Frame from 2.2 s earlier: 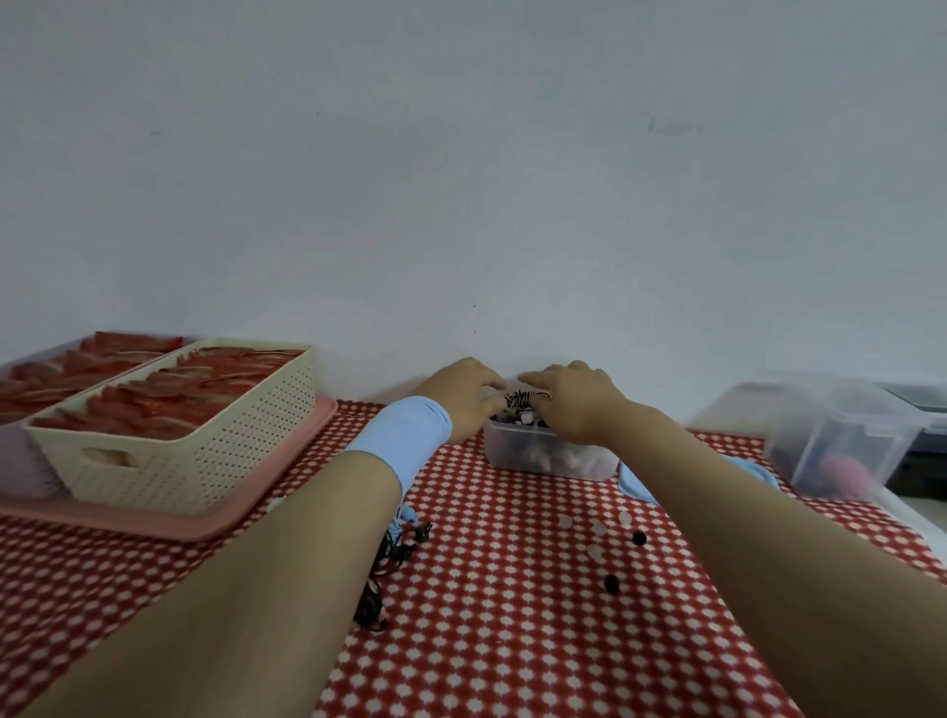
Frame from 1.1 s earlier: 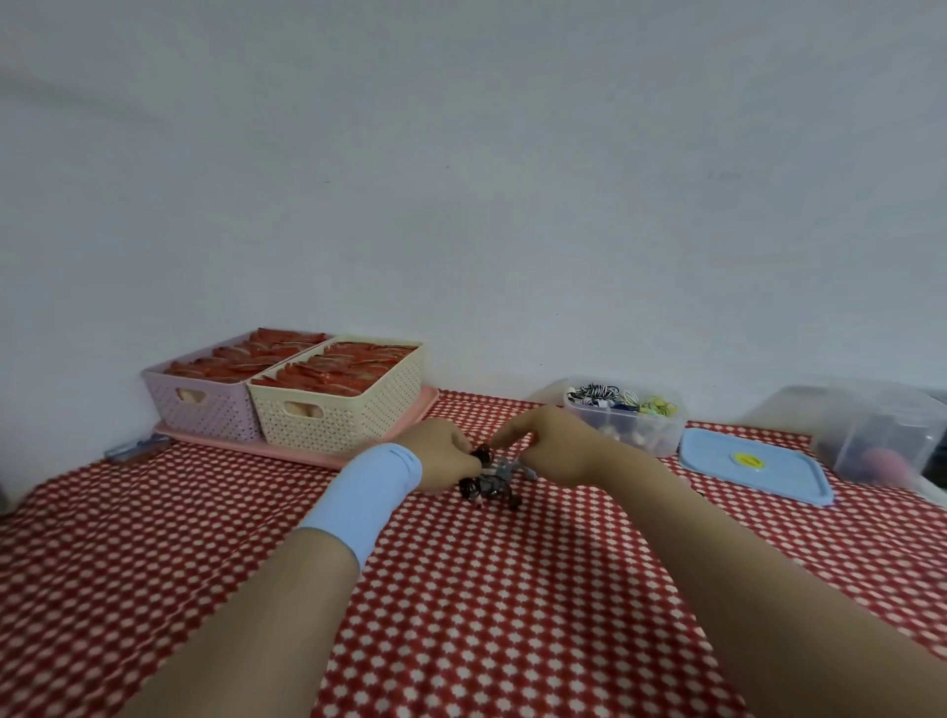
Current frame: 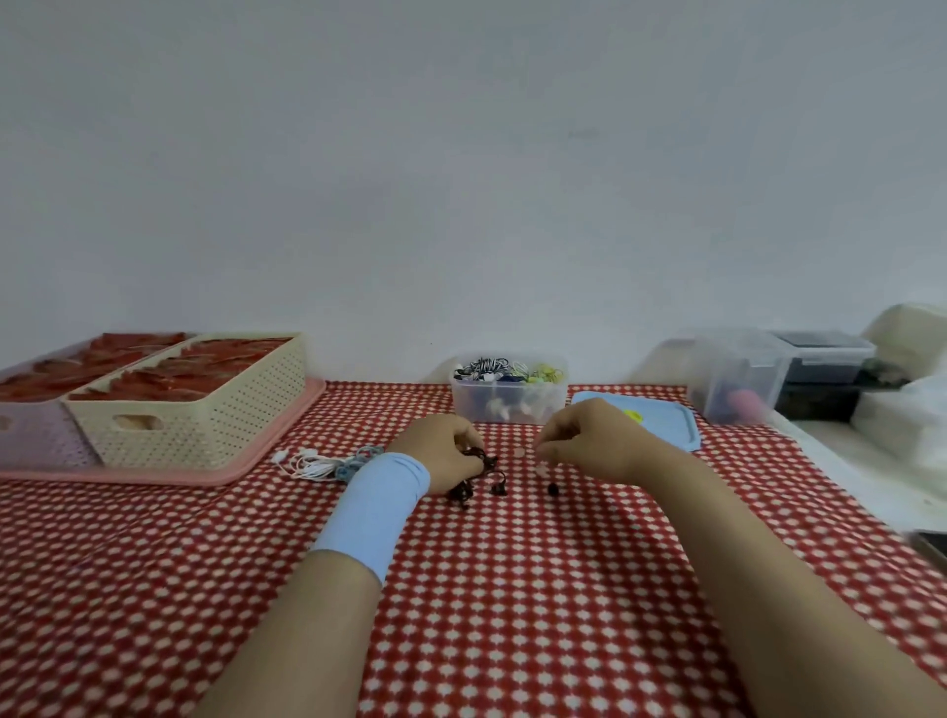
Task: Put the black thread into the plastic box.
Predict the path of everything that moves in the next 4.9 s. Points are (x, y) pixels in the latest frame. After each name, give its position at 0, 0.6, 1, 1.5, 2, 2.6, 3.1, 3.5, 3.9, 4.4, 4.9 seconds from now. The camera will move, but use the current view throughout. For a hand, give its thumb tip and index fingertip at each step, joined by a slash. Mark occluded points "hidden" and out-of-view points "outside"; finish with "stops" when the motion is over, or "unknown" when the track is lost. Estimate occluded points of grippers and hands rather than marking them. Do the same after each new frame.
black earphone cord: (472, 477) (486, 494) (532, 484) (538, 477) (526, 484) (534, 482) (535, 481) (539, 473) (539, 485) (532, 483) (527, 480)
small black ear tip: (552, 489) hidden hidden hidden (531, 441) (536, 437) (536, 434) (538, 426) (541, 435) (532, 436) hidden
left hand: (481, 461)/(486, 448) (509, 454)/(506, 450) (526, 435)/(532, 429) (515, 438)/(523, 437) (517, 444)/(528, 430) (524, 442)/(538, 428) (529, 439)/(541, 424) (530, 433)/(543, 414) (530, 443)/(537, 423) (521, 444)/(528, 429) (515, 440)/(518, 431)
right hand: (537, 450)/(537, 456) (545, 453)/(545, 454) (549, 418)/(549, 429) (534, 439)/(525, 444) (535, 441)/(527, 450) (535, 439)/(534, 456) (537, 429)/(537, 450) (543, 425)/(535, 442) (541, 436)/(540, 455) (538, 436)/(529, 446) (529, 446)/(522, 435)

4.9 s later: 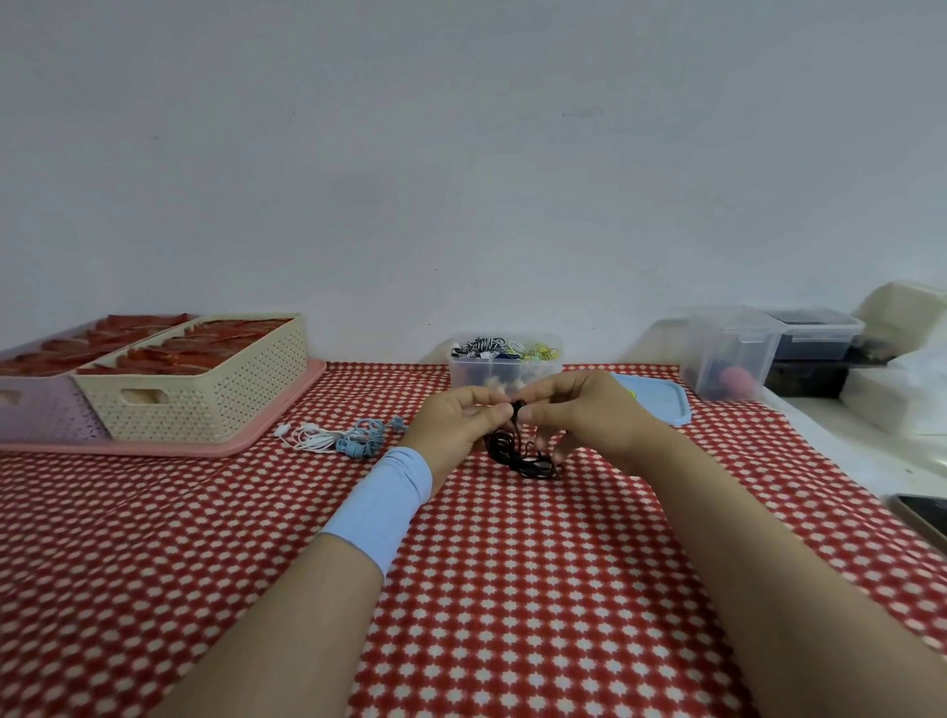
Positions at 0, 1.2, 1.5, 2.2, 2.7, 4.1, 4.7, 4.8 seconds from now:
black earphone cord: (521, 452) (518, 474) (523, 471) (522, 460) (519, 459) (519, 468) stops
left hand: (508, 410)/(511, 402) (515, 418)/(530, 426) (518, 417)/(535, 423) (512, 418)/(516, 412) (513, 412)/(521, 416) (506, 440)/(508, 424) stops
right hand: (521, 415)/(515, 405) (524, 420)/(515, 426) (529, 416)/(520, 426) (522, 421)/(514, 410) (520, 419)/(514, 406) (568, 426)/(562, 427) (565, 416)/(541, 421) (562, 422)/(539, 428)

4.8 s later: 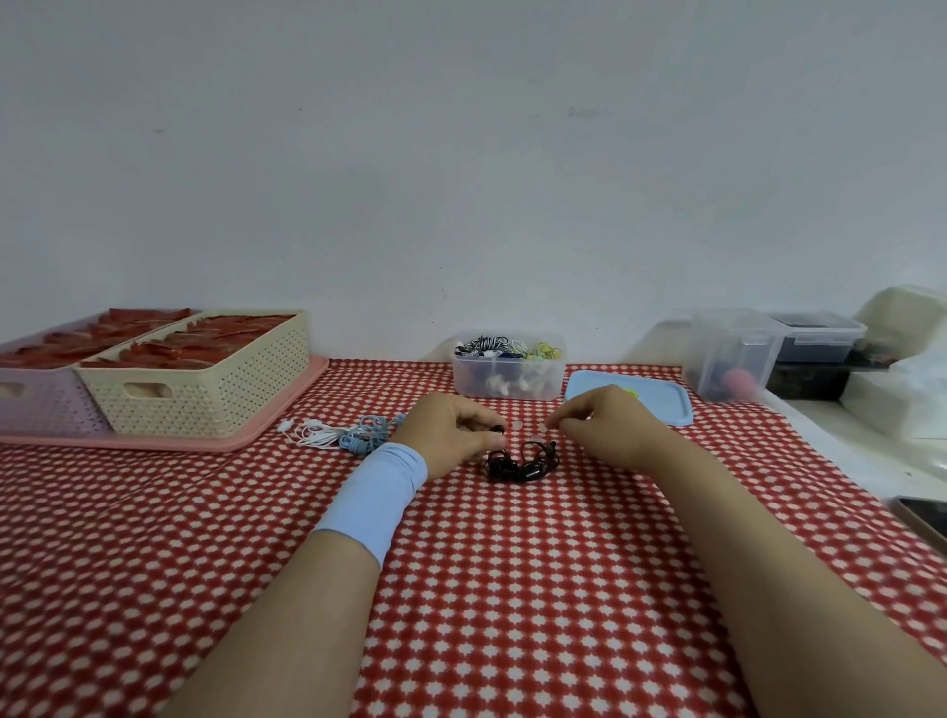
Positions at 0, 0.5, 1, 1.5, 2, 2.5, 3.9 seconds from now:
black earphone cord: (521, 465) (507, 453) (497, 470) (493, 469) (499, 472) stops
left hand: (504, 437)/(505, 420) (519, 410)/(518, 395) (515, 409)/(522, 392) (501, 403)/(514, 392) (509, 404)/(520, 397) stops
right hand: (565, 421)/(542, 427) (540, 439)/(538, 442) (532, 401)/(526, 409) (533, 401)/(527, 398) (528, 399)/(519, 393) (527, 409)/(517, 403) (526, 402)/(519, 394)

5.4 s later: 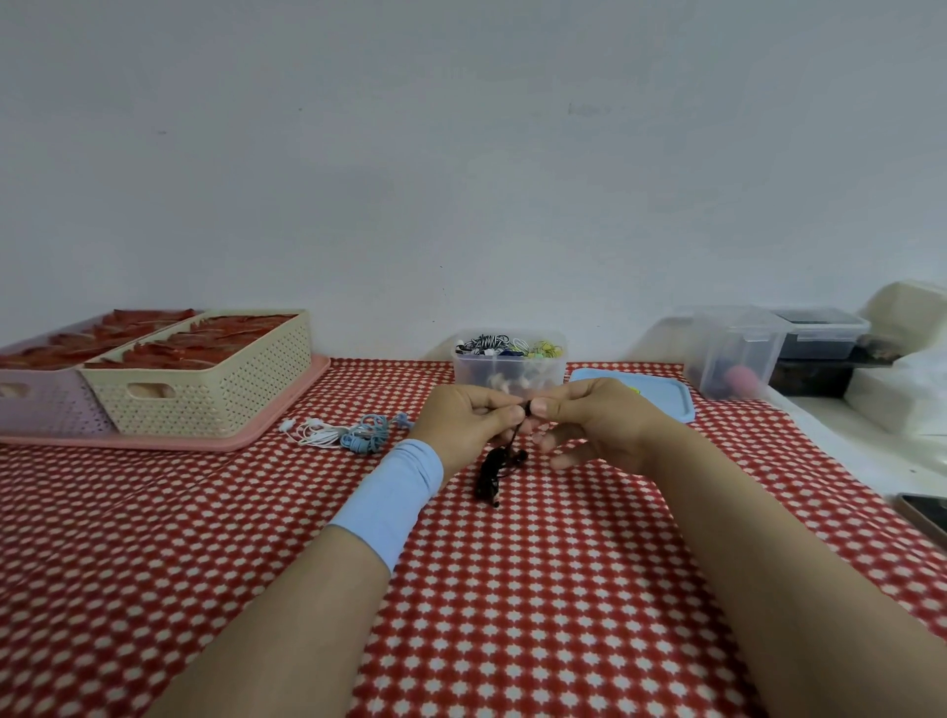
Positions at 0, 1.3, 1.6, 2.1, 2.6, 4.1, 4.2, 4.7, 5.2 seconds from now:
left hand: (515, 414)/(520, 404) (515, 410)/(518, 407) (516, 411)/(521, 407) (517, 413)/(514, 402) (510, 403)/(522, 397) (515, 395)/(521, 387) (515, 388)/(520, 385) (513, 390)/(523, 394) (514, 398)/(525, 406)
right hand: (530, 409)/(522, 414) (525, 407)/(518, 396) (525, 407)/(521, 404) (524, 407)/(518, 396) (532, 389)/(516, 396) (531, 398)/(524, 392) (531, 397)/(525, 390) (524, 400)/(518, 392) (526, 400)/(517, 395)

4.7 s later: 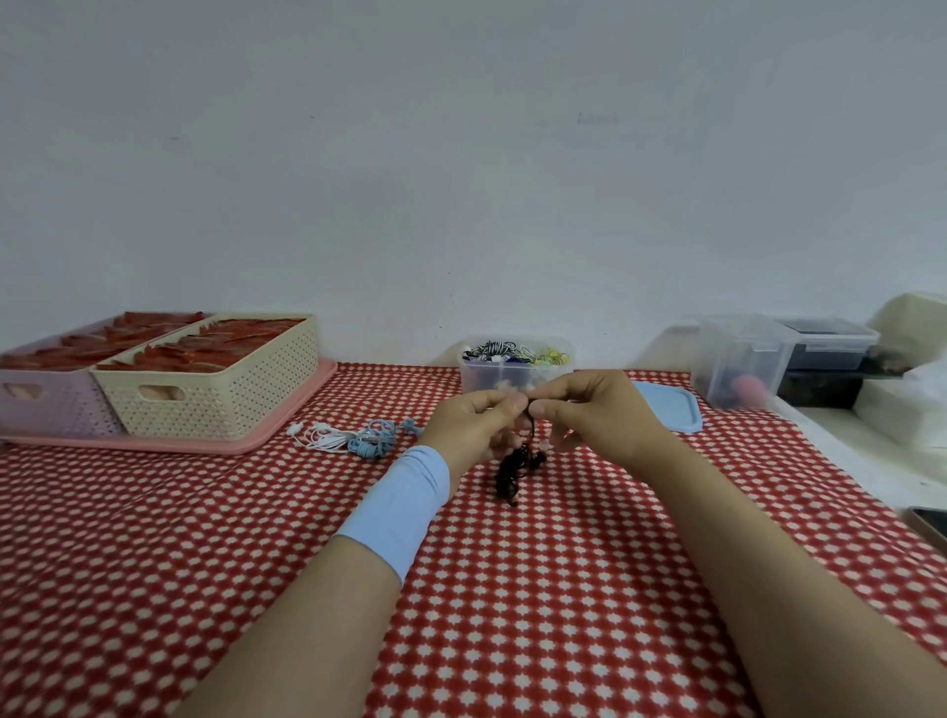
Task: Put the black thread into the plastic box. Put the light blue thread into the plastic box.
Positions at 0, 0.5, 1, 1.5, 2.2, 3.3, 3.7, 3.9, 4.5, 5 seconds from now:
black earphone cord: (515, 468) (520, 468) (516, 471) (516, 472) (514, 362) (525, 355) stops
light blue earphone cord: (376, 438) (376, 438) (376, 438) (376, 438) (376, 438) (376, 438) (376, 438) (376, 438) (428, 393) (507, 433)
white earphone cord: (323, 437) (323, 437) (323, 437) (323, 437) (323, 437) (323, 437) (323, 437) (323, 437) (375, 433) (443, 459)
left hand: (521, 397)/(531, 401) (522, 405)/(533, 413) (525, 419)/(533, 420) (492, 428)/(487, 456) (504, 373)/(505, 350) (512, 342)/(514, 332) (440, 349)/(450, 345) (397, 398)/(400, 401) (428, 380)/(427, 393) (491, 422)/(501, 420)
right hand: (532, 408)/(526, 399) (534, 407)/(525, 402) (531, 413)/(518, 415) (534, 476)/(504, 441) (531, 370)/(525, 367) (547, 347)/(527, 345) (462, 347)/(447, 355) (415, 420)/(395, 411) (454, 386)/(453, 403) (537, 413)/(515, 418)

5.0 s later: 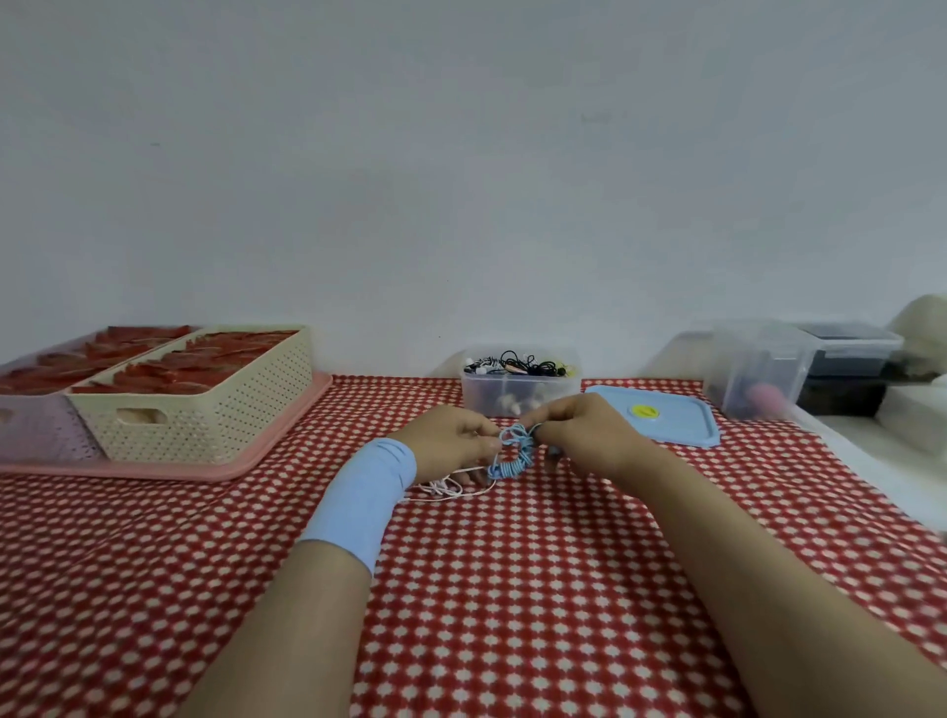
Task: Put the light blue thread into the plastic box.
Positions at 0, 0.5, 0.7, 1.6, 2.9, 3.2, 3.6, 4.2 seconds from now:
light blue earphone cord: (515, 456) (514, 459) (519, 449) (517, 439) (502, 479) (527, 492) (502, 505) (484, 517)
white earphone cord: (445, 486) (477, 473) (485, 462) (482, 503) hidden (360, 479) stops
left hand: (497, 443)/(507, 440) (482, 450)/(499, 443) (484, 446)/(502, 443) (526, 459)/(524, 455) (440, 413)/(470, 397) (539, 465)/(543, 451) (500, 471)/(535, 490) (521, 487)/(523, 488)
right hand: (545, 432)/(522, 437) (517, 445)/(506, 452) (524, 429)/(511, 447) (510, 416)/(512, 434) (511, 430)/(498, 421) (571, 427)/(550, 424) (550, 471)/(540, 466) (548, 463)/(533, 458)

